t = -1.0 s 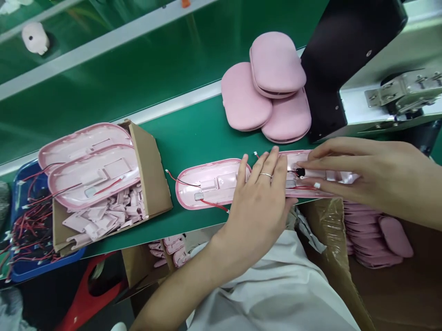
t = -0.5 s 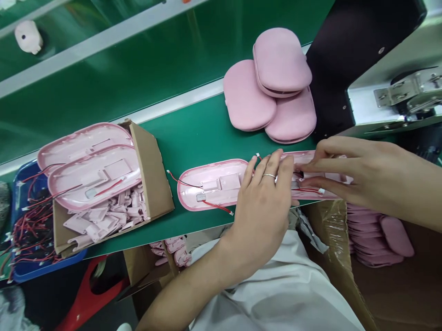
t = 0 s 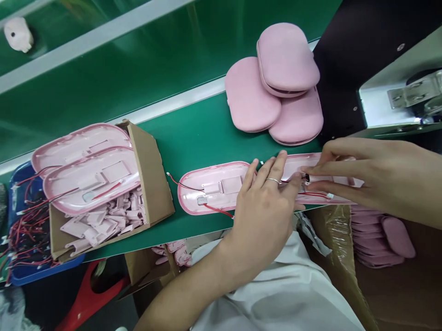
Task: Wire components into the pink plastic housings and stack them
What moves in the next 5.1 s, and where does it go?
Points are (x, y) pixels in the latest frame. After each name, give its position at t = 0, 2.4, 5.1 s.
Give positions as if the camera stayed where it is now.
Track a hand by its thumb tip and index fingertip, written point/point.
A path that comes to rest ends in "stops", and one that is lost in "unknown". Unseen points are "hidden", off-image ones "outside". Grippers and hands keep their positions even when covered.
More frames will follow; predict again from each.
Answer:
pink oval housing shell: (215, 188) (215, 188) outside
left hand: (286, 196)/(299, 173) (269, 188)/(292, 150) (57, 223)/outside
right hand: (324, 184)/(320, 181) (328, 187)/(317, 172) (193, 229)/(198, 198)

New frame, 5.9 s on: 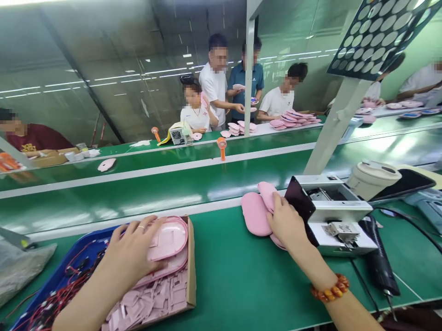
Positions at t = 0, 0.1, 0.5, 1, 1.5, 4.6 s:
pink oval housing shell: (160, 241) (159, 241) (154, 242) (155, 252) stops
pink oval housing shell: (166, 265) (165, 266) (160, 273) (153, 282) stops
pink oval housing shell: (270, 196) (270, 195) (267, 209) (247, 270) (260, 282) hidden
pink oval housing shell: (264, 202) (264, 200) (258, 215) (227, 261) (246, 275) (232, 297)
right hand: (267, 209)/(273, 197) (273, 209)/(273, 196) (271, 231)/(271, 208) (248, 301)/(255, 277) (252, 313)/(271, 265) outside

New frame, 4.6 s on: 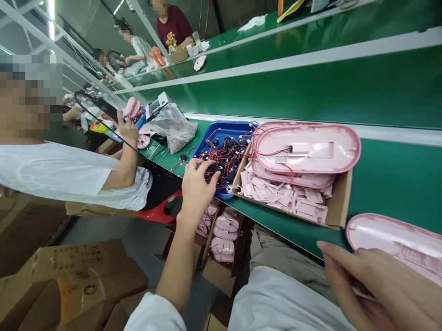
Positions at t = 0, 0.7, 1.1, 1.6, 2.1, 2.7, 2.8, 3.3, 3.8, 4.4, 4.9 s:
black component with red wires: hidden hidden hidden hidden hidden hidden hidden (214, 175) (215, 173) (204, 161) (208, 165)
black component with red wires: hidden hidden hidden hidden hidden hidden hidden hidden hidden (223, 159) (307, 172)
left hand: (214, 170)/(214, 163) (194, 153)/(194, 155) (222, 180)/(218, 186) (211, 184)/(208, 191) (209, 163)/(217, 166) (201, 155)/(205, 155) (201, 158)/(206, 157) (221, 171)/(218, 176) (221, 168)/(222, 167) (202, 162)/(204, 158) (208, 168)/(218, 166)
right hand: (327, 254)/(326, 255) (256, 221)/(248, 220) (236, 202)/(229, 185) (213, 191)/(218, 194) (216, 136)/(218, 159) (231, 156)/(221, 155) (235, 162)/(223, 160) (230, 166)/(231, 165) (228, 170)/(230, 171) (217, 164)/(222, 156) (216, 175)/(213, 177)

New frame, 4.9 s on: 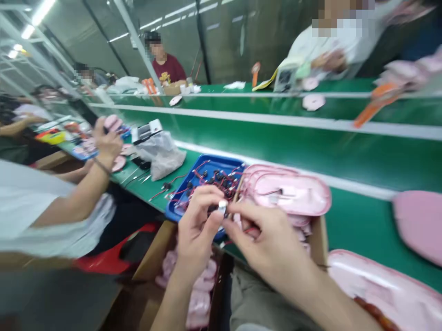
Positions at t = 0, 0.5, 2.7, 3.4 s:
pink oval housing shell: (383, 292) (383, 292) (388, 283) (422, 298)
black component with red wires: (221, 208) (385, 274) hidden (403, 291)
black component with red wires: (295, 213) (382, 233) (404, 260) (404, 260)
left hand: (223, 213)/(229, 209) (405, 283)/(411, 276) (374, 282)/(382, 275) (393, 273)/(400, 289)
right hand: (226, 219)/(220, 220) (406, 229)/(380, 226) (397, 279)/(388, 286) outside/(425, 289)

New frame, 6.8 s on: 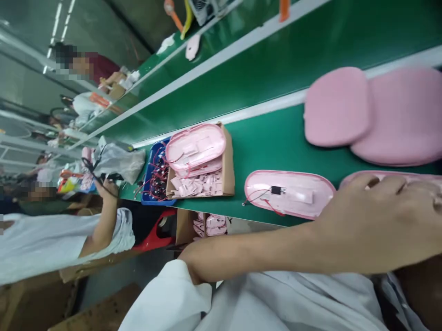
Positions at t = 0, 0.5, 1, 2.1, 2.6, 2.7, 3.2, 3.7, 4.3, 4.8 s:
pink oval housing shell: (390, 182) (358, 192) stops
small pink cover plate: hidden hidden hidden (220, 195) (228, 195) (230, 195) (241, 195) (242, 194) (265, 187) (261, 186)
left hand: (430, 207)/(415, 224) (181, 192)/(187, 191) (182, 190)/(184, 186) (159, 185)/(168, 186) (153, 190)/(161, 185) (160, 194)/(176, 192) (204, 192)/(219, 194) (240, 195)/(243, 206) (251, 208)/(259, 199) (251, 197)/(257, 188)

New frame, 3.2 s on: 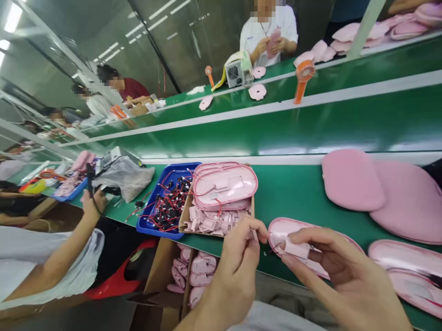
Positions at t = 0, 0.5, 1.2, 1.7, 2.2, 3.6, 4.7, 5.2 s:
pink oval housing shell: (411, 274) (411, 274) (411, 274) (411, 274) (411, 274) (411, 274) (411, 274) outside
small pink cover plate: (296, 247) (297, 247) (307, 240) (299, 237) hidden hidden (329, 244) (329, 244)
small pink cover plate: hidden hidden hidden hidden hidden (313, 240) outside hidden
left hand: (253, 235)/(267, 241) (294, 246)/(295, 261) (284, 261)/(293, 252) (284, 247)/(289, 238) (287, 245)/(293, 249) (314, 244)/(314, 223) outside outside
right hand: (285, 256)/(290, 244) (306, 248)/(298, 241) (307, 242)/(307, 233) (298, 238)/(298, 238) unknown

